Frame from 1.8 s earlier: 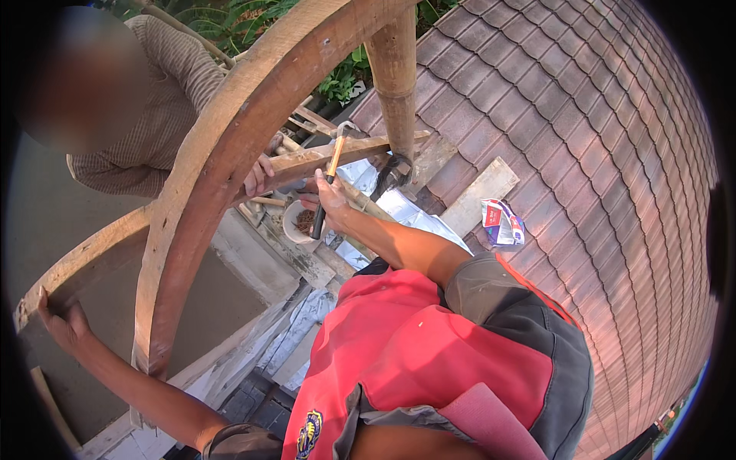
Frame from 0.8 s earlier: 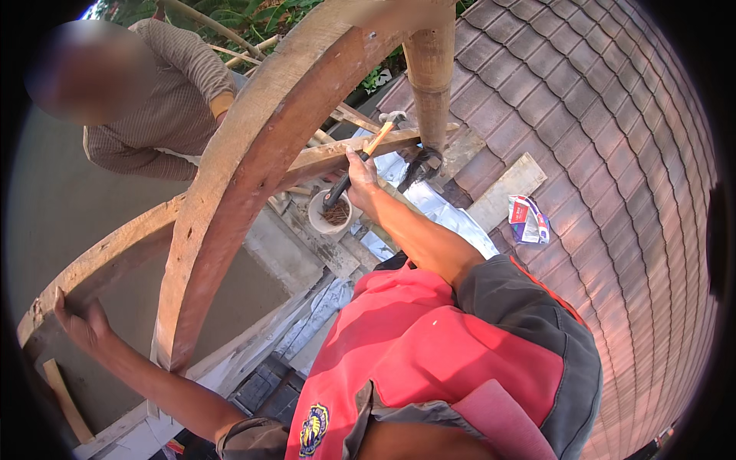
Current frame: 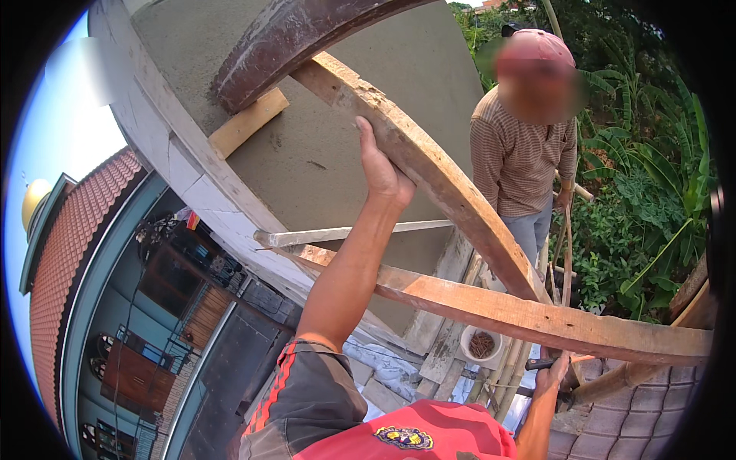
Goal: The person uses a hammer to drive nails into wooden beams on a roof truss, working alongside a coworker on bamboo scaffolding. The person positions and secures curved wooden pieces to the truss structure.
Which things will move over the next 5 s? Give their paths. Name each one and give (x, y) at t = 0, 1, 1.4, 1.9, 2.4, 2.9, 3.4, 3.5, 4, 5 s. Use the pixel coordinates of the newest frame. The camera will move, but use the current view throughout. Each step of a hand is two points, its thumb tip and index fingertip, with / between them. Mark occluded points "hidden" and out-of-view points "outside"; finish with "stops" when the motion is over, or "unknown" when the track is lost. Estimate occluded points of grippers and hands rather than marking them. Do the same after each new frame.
claw hammer with orange and black handle: (554, 362) (551, 369) (553, 367) (553, 388) (334, 131) stops
long weathered wooden beam: (466, 209) (469, 206) (483, 224) (486, 212) (464, 204) (472, 209) (466, 197) (469, 198) (474, 207) (477, 207)
left hand: (355, 120)/(390, 111) (355, 127)/(406, 123) (352, 126)/(400, 118) (358, 120)/(407, 114) (356, 121)/(408, 118) (364, 118)/(419, 113) (371, 117)/(410, 107) stops
right hand: (568, 345)/(566, 339) (572, 345)/(570, 338) (569, 343)/(566, 337) (575, 349)/(580, 344) (580, 346)/(580, 340) (683, 368)/(694, 349) (667, 274)/(672, 266) (667, 275)/(672, 265) (667, 272)/(676, 257) (667, 271)/(677, 256)

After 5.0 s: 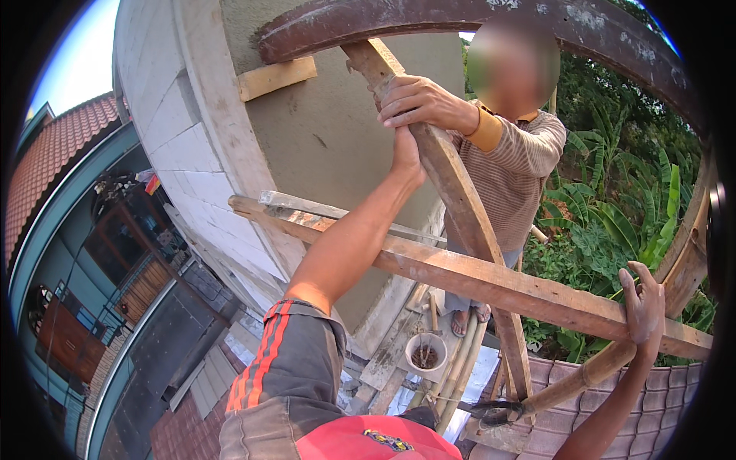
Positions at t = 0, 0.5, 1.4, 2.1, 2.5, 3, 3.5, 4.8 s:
long weathered wooden beam: (465, 205) (483, 203) stops
left hand: (392, 106)/(426, 107) (438, 112)/(461, 116) (463, 119)/(466, 114) (465, 123)/(467, 117) (464, 123)/(467, 118) (463, 120)/(468, 119) (465, 123)/(467, 119) (476, 139)/(469, 129)

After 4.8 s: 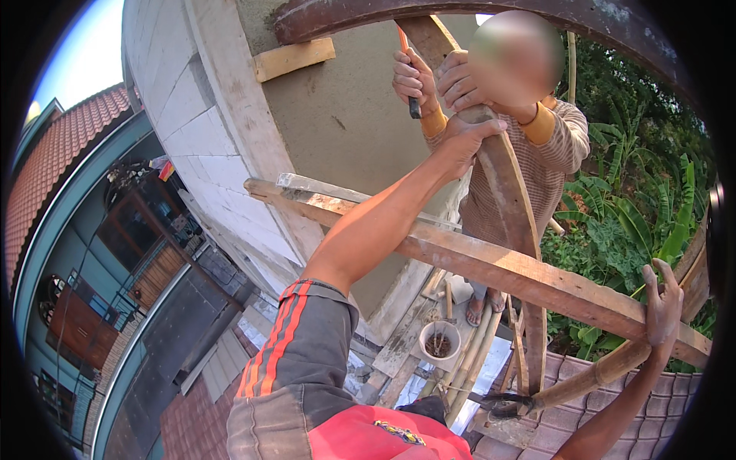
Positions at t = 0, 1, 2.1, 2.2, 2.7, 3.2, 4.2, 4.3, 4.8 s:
long weathered wooden beam: (511, 193) (512, 196) (511, 198) (511, 199) (510, 193) (509, 208) (507, 214) (500, 214) (496, 216)
left hand: (502, 124)/(493, 114) (502, 124)/(495, 118) (501, 125)/(494, 116) (502, 125)/(496, 118) (505, 125)/(499, 117) (475, 99)/(471, 96) (475, 98)/(474, 101) (469, 98)/(467, 100) (466, 93)/(460, 96)
right hand: (649, 268)/(656, 261) (653, 267)/(659, 261) (652, 267)/(660, 261) (652, 268)/(659, 262) (654, 268)/(659, 261) (647, 265)/(655, 265) (546, 373)/(525, 373) (539, 370)/(512, 365) (547, 358)/(537, 345)

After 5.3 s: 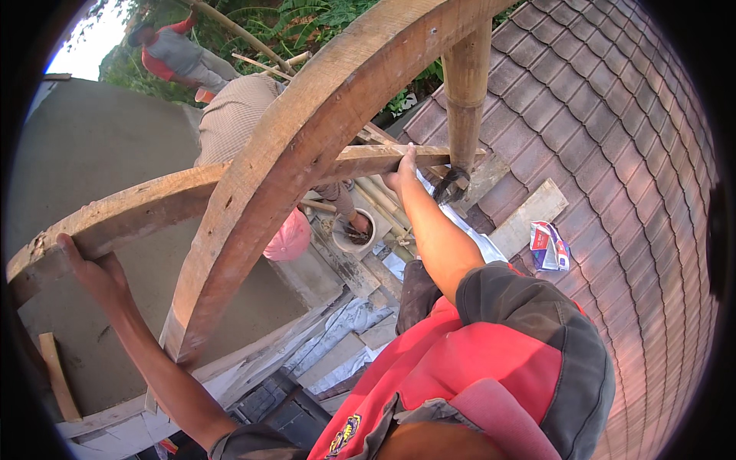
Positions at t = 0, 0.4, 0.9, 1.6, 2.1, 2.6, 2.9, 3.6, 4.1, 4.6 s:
long weathered wooden beam: (193, 193) (190, 191) (185, 185) (187, 184) (192, 185) (188, 187) stops
left hand: (60, 237)/(76, 215) (59, 234)/(74, 218) (63, 227)/(72, 218) (61, 225)/(72, 213) (62, 227)/(72, 214) (62, 228)/(74, 215) (63, 220)/(71, 209) (78, 219)/(65, 214) (62, 227)/(70, 214) (62, 229)/(71, 217)

